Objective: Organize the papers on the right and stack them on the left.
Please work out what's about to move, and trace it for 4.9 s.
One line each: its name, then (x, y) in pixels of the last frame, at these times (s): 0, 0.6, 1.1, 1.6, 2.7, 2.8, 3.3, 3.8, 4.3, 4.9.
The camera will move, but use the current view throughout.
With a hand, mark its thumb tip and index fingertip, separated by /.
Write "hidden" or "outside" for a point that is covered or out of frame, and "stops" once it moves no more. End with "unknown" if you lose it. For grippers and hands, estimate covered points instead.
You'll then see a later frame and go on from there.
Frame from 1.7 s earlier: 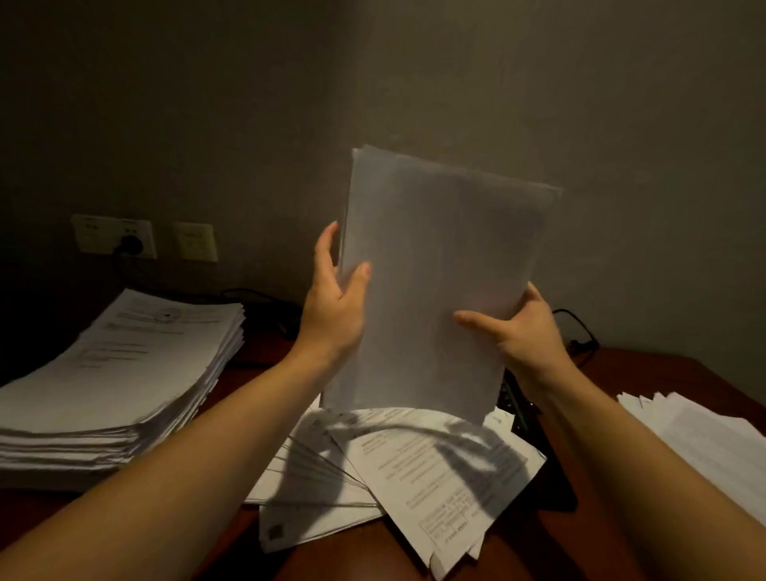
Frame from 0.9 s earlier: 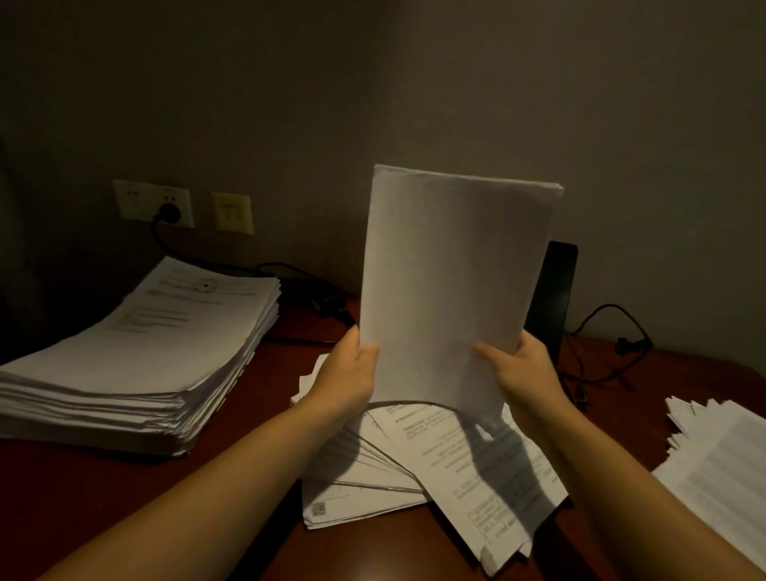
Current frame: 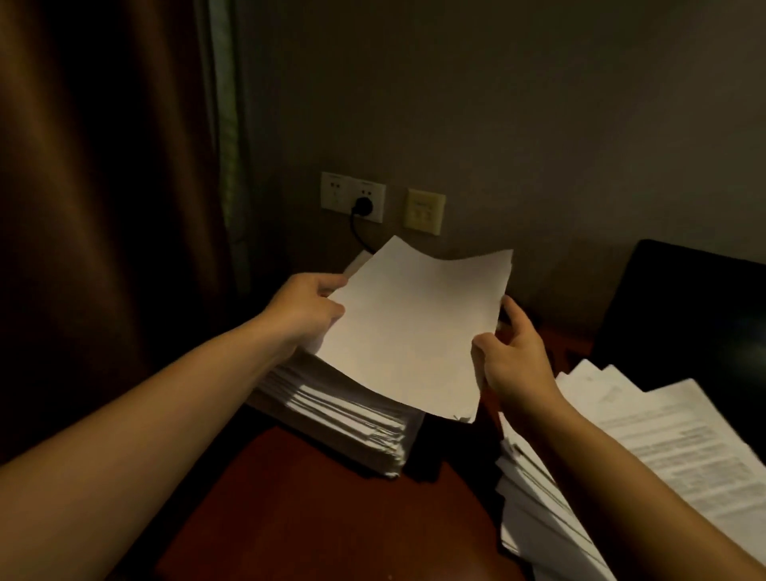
bundle of blank white sheets: (413, 326) (377, 332) stops
bundle of printed text sheets: (676, 461) (676, 461) (676, 461) (676, 461) (739, 546) (741, 538) outside outside outside (629, 325)
left hand: (341, 308)/(344, 274) (314, 344)/(345, 334) (397, 365)/(386, 340) (596, 492)/(558, 473) (612, 433)/(623, 417) (607, 416)/(612, 397) (637, 370)/(598, 352) outside/(745, 356) (682, 446)/(679, 430) (551, 342)/(558, 331)
right hand: (481, 337)/(503, 292) (413, 374)/(426, 342) (480, 402)/(493, 362) (736, 542)/(752, 489) (762, 530)/outside outside outside outside outside (703, 354)/(699, 344)

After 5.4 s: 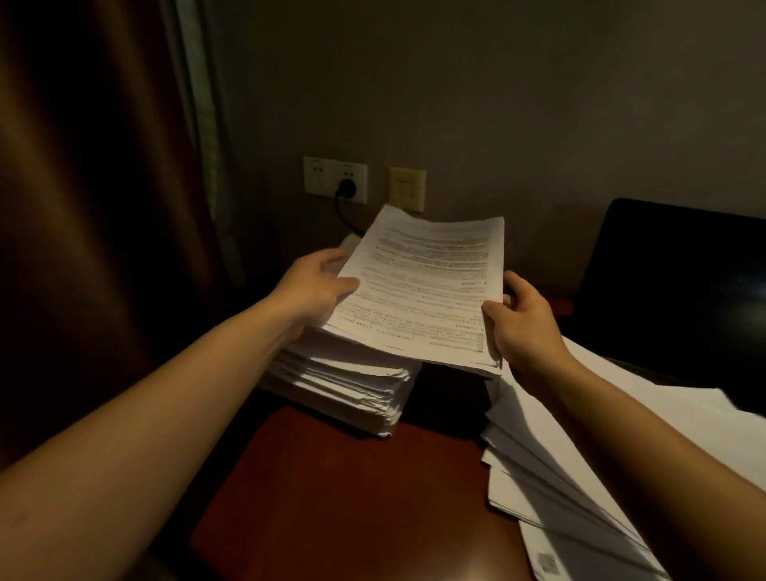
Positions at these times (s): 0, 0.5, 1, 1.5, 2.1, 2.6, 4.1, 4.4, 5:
bundle of printed text sheets: (419, 287) (358, 302) (373, 305) stops
bundle of plain white sheets: (610, 443) (610, 443) (610, 443) (610, 443) (654, 466) (662, 465) (765, 277) (734, 332) (654, 320)
left hand: (358, 284)/(351, 250) (308, 287)/(313, 275) (371, 323)/(351, 300) (592, 442)/(599, 404) (517, 387)/(493, 387) (566, 415)/(544, 403) (672, 280)/(639, 261) (679, 345)/(665, 316) (585, 347)/(567, 327)
right hand: (484, 300)/(486, 272) (413, 318)/(417, 293) (413, 342)/(415, 320) (640, 435)/(627, 417) (690, 476)/(723, 429) (681, 482)/(711, 426) outside outside (732, 369)/(714, 354)

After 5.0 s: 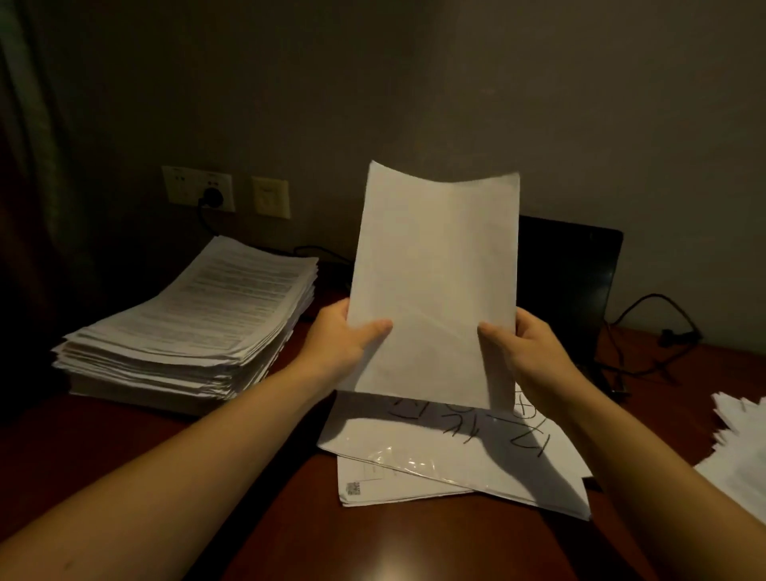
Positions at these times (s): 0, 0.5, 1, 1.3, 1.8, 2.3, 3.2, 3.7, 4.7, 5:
bundle of plain white sheets: (433, 290) (324, 285) (221, 297) (204, 307) (209, 302) stops
paper bundle with large handwritten characters: (455, 441) (455, 441) (455, 441) (455, 441) (455, 441) (455, 441) (460, 432) (468, 329) (464, 288) (434, 317)
left hand: (391, 317)/(381, 303) (267, 293)/(259, 249) (157, 294)/(168, 263) (147, 303)/(165, 276) (197, 323)/(202, 304) (366, 367)/(360, 343) (385, 357)/(376, 311) (390, 325)/(400, 314) (391, 338)/(399, 333) (360, 333)/(371, 318)
right hand: (483, 320)/(478, 311) (384, 295)/(386, 275) (286, 309)/(296, 275) (274, 314)/(276, 293) (256, 331)/(266, 309) (388, 374)/(391, 355) (462, 374)/(466, 353) (536, 326)/(533, 329) (503, 353)/(507, 336) (479, 354)/(482, 336)

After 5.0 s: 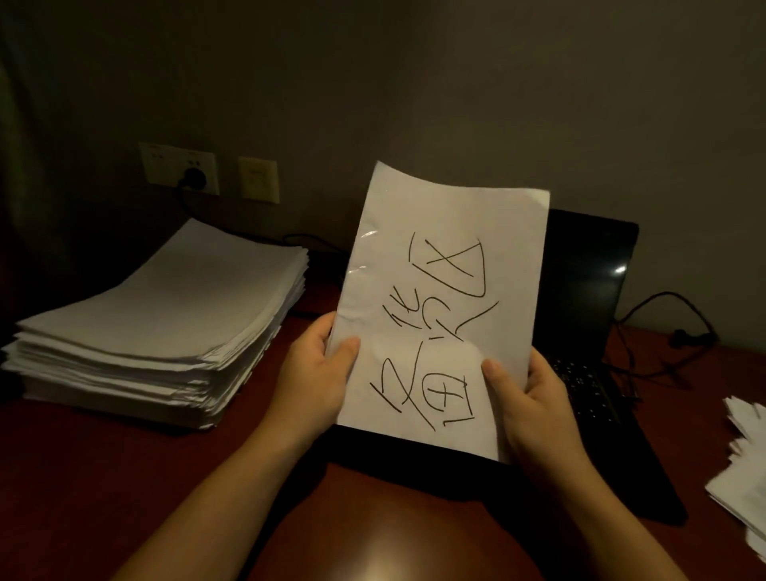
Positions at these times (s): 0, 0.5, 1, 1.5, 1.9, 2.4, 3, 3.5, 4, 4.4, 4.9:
paper bundle with large handwritten characters: (437, 317) (293, 288) (196, 297) (188, 297) stops
messy fanned pile of papers: (744, 473) (744, 473) (744, 473) (744, 473) (744, 473) (744, 473) (744, 473) (744, 473) outside outside (752, 485)
bundle of sheets with printed tables: hidden hidden hidden hidden hidden hidden outside outside outside outside (744, 470)
left hand: (354, 334)/(366, 317) (205, 274)/(192, 228) (116, 282)/(128, 255) (104, 301)/(123, 276) (181, 317)/(162, 298) (425, 357)/(410, 323) outside/(760, 443) outside/(746, 442) outside outside (597, 405)/(591, 365)
right hand: (485, 358)/(490, 339) (360, 307)/(358, 289) (253, 314)/(267, 280) (216, 330)/(238, 299) (226, 336)/(252, 306) (478, 371)/(495, 335) outside outside outside outside outside

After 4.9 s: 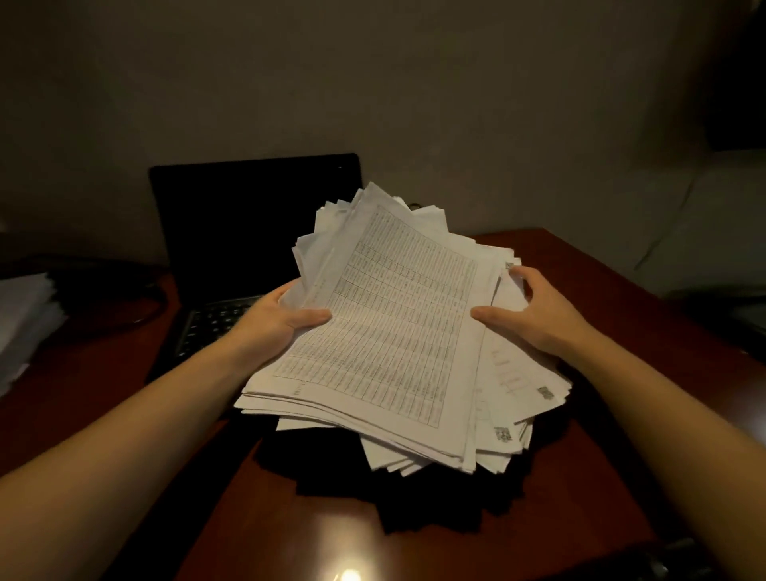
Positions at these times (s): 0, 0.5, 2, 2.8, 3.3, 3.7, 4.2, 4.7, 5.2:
messy fanned pile of papers: (401, 329) (224, 373) (217, 437) stops
bundle of sheets with printed tables: (383, 321) (209, 367) (247, 386) (180, 224) (213, 244) (169, 262) outside outside outside
left hand: (330, 316)/(328, 285) (148, 353)/(121, 309) (213, 352)/(186, 362) (113, 290)/(127, 278) (139, 313)/(155, 301) (70, 308)/(83, 298) outside outside outside
right hand: (472, 311)/(507, 269) (305, 338)/(334, 292) (301, 328)/(314, 273) (272, 274)/(270, 269) (275, 299)/(272, 281) (238, 283)/(238, 264) (40, 293)/(52, 239) outside outside

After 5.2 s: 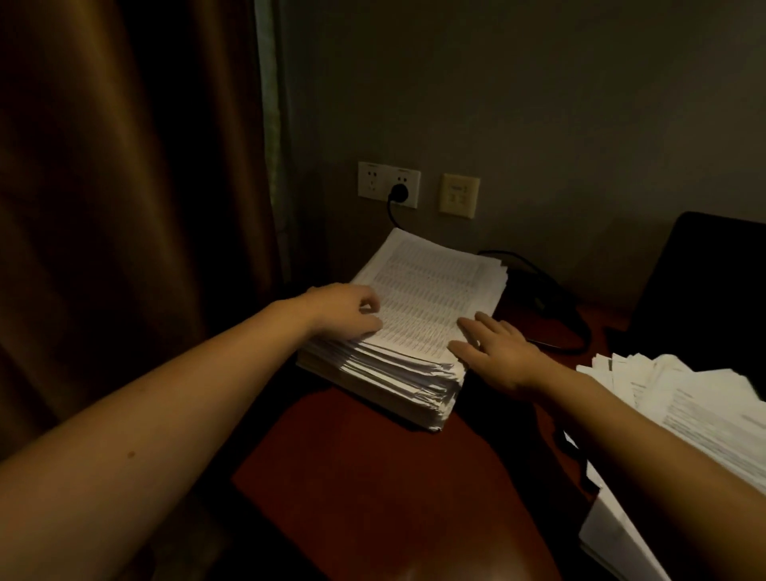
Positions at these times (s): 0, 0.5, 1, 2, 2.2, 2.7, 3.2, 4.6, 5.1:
bundle of contract sheets with QR codes: (700, 449) (700, 449) (700, 449) outside outside outside outside (695, 292) (469, 283)
left hand: (380, 322)/(377, 310) (613, 419)/(607, 382) (725, 476)/(690, 416) (664, 426)/(650, 419) (688, 431)/(665, 419) (714, 395)/(721, 400) (741, 371)/(761, 362) (562, 287)/(567, 266) (402, 271)/(407, 248)
right hand: (450, 342)/(459, 317) (667, 444)/(668, 419) outside outside outside outside outside outside (530, 301)/(553, 258)

